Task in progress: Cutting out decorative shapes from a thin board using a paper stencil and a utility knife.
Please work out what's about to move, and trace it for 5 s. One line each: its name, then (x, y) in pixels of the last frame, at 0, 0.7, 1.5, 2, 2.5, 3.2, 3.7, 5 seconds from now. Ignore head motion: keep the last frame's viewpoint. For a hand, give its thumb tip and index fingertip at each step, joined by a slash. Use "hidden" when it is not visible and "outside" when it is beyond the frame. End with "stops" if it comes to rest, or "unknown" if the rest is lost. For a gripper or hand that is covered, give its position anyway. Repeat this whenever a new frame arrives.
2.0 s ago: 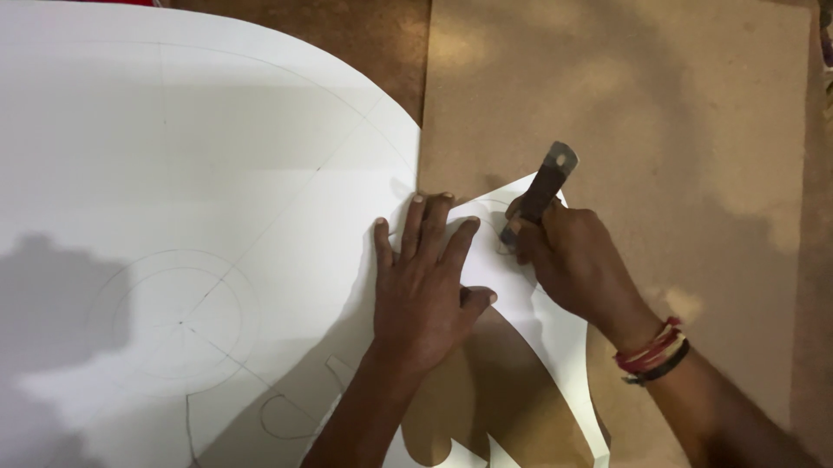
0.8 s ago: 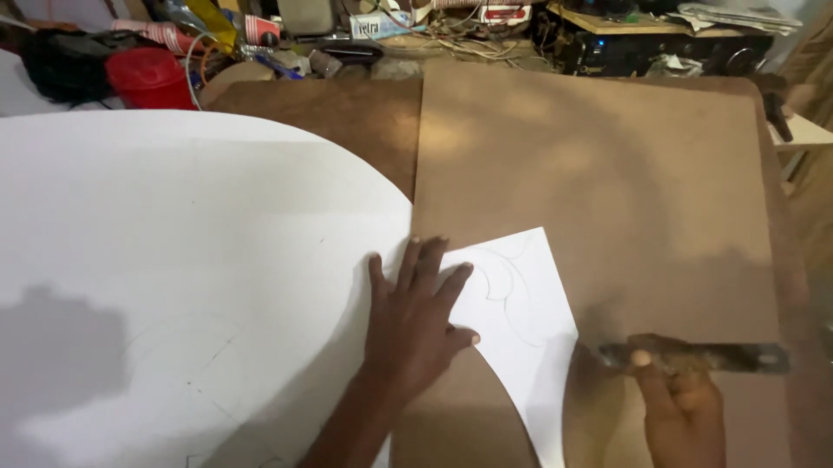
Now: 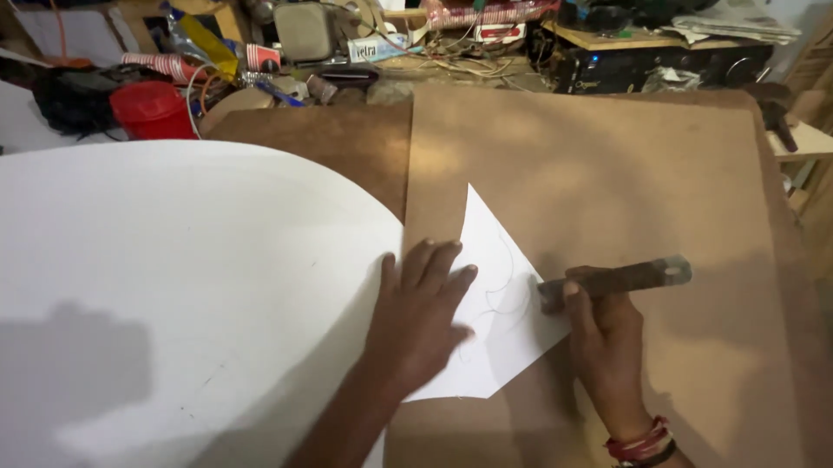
flat metal utility knife: (614, 279) (557, 276) (536, 274) (523, 274) (515, 276) (508, 285) (507, 296) (550, 304)
white paper stencil with pencilled curves: (482, 325) (489, 332) (482, 340) (484, 340) (484, 340) (488, 337) (492, 338) (471, 341)
left hand: (469, 328)/(473, 274) (498, 382)/(466, 284) (498, 384)/(462, 285) (497, 382)/(461, 284) (495, 381)/(460, 282) (496, 384)/(464, 281) (496, 383)/(465, 284) (457, 427)/(442, 377)
right hand: (570, 285)/(567, 277) (518, 289)/(522, 283) (506, 294)/(508, 287) (501, 301)/(502, 289) (499, 305)/(498, 293) (503, 310)/(497, 300) (513, 322)/(525, 316) (510, 318)/(501, 309)

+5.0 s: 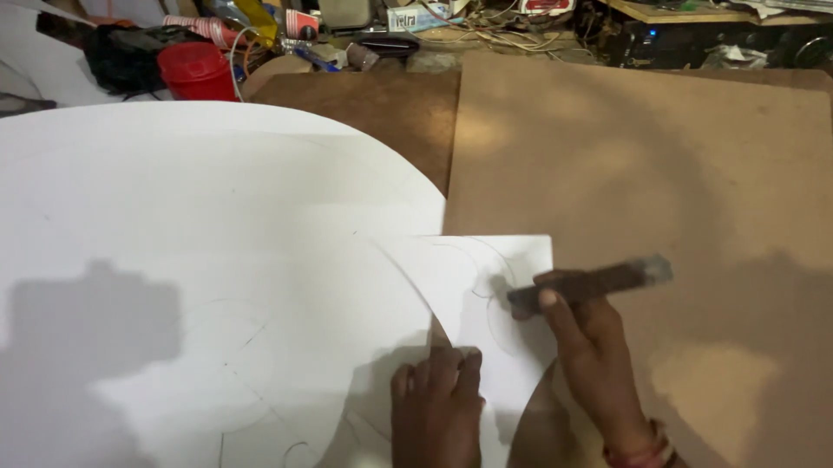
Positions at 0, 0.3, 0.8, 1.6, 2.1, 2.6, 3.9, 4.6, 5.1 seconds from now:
flat metal utility knife: (590, 285) (567, 273) (537, 268) (520, 260) (520, 263) (512, 266) (500, 280) (497, 294) (494, 309)
white paper stencil with pencilled curves: (501, 319) (489, 321) (478, 321) (472, 323) stops
left hand: (483, 401)/(470, 352) (479, 398)/(442, 307) (477, 399)/(452, 325) stops
right hand: (546, 296)/(536, 288) (523, 289)/(516, 279) (499, 285)/(503, 277) (494, 282)/(492, 266) (489, 286)/(489, 278) (482, 292)/(482, 283) (483, 312)/(483, 308) (490, 325)/(484, 313) (492, 330)/(489, 323)

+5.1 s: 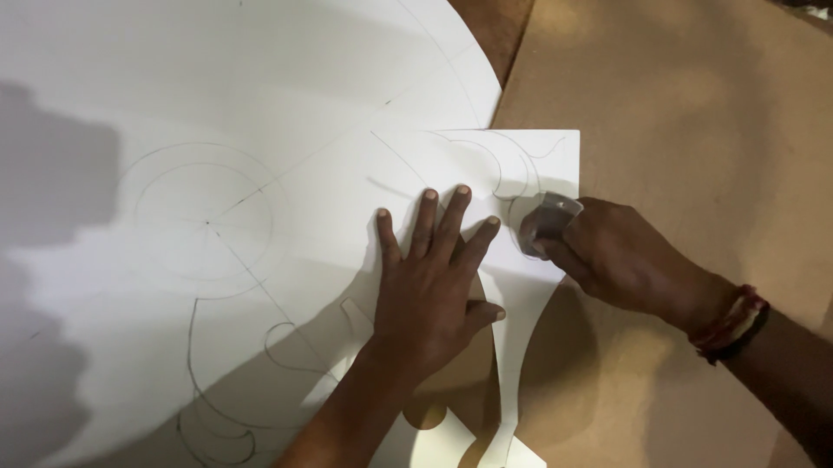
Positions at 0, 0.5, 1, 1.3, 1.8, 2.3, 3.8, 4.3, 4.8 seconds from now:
flat metal utility knife: (548, 222) (547, 233) (557, 248) (667, 223) (681, 221) (698, 254) (605, 141) (605, 143) (619, 152)
white paper stencil with pencilled curves: (514, 237) (518, 237) (520, 239) (529, 234) (536, 226) (555, 243) (549, 256) stops
left hand: (501, 316)/(491, 223) (502, 316)/(494, 222) (501, 316)/(496, 221) (501, 315)/(495, 218) (504, 310)/(505, 210) (542, 229)/(536, 150) (537, 247)/(535, 169) stops
right hand: (539, 244)/(535, 236) (545, 259)/(535, 244) (566, 267)/(535, 252) (606, 258)/(598, 246) (611, 223)/(605, 211) (634, 245)/(628, 230) (580, 164)/(580, 146) (580, 169)/(582, 157) (584, 180)/(584, 173)

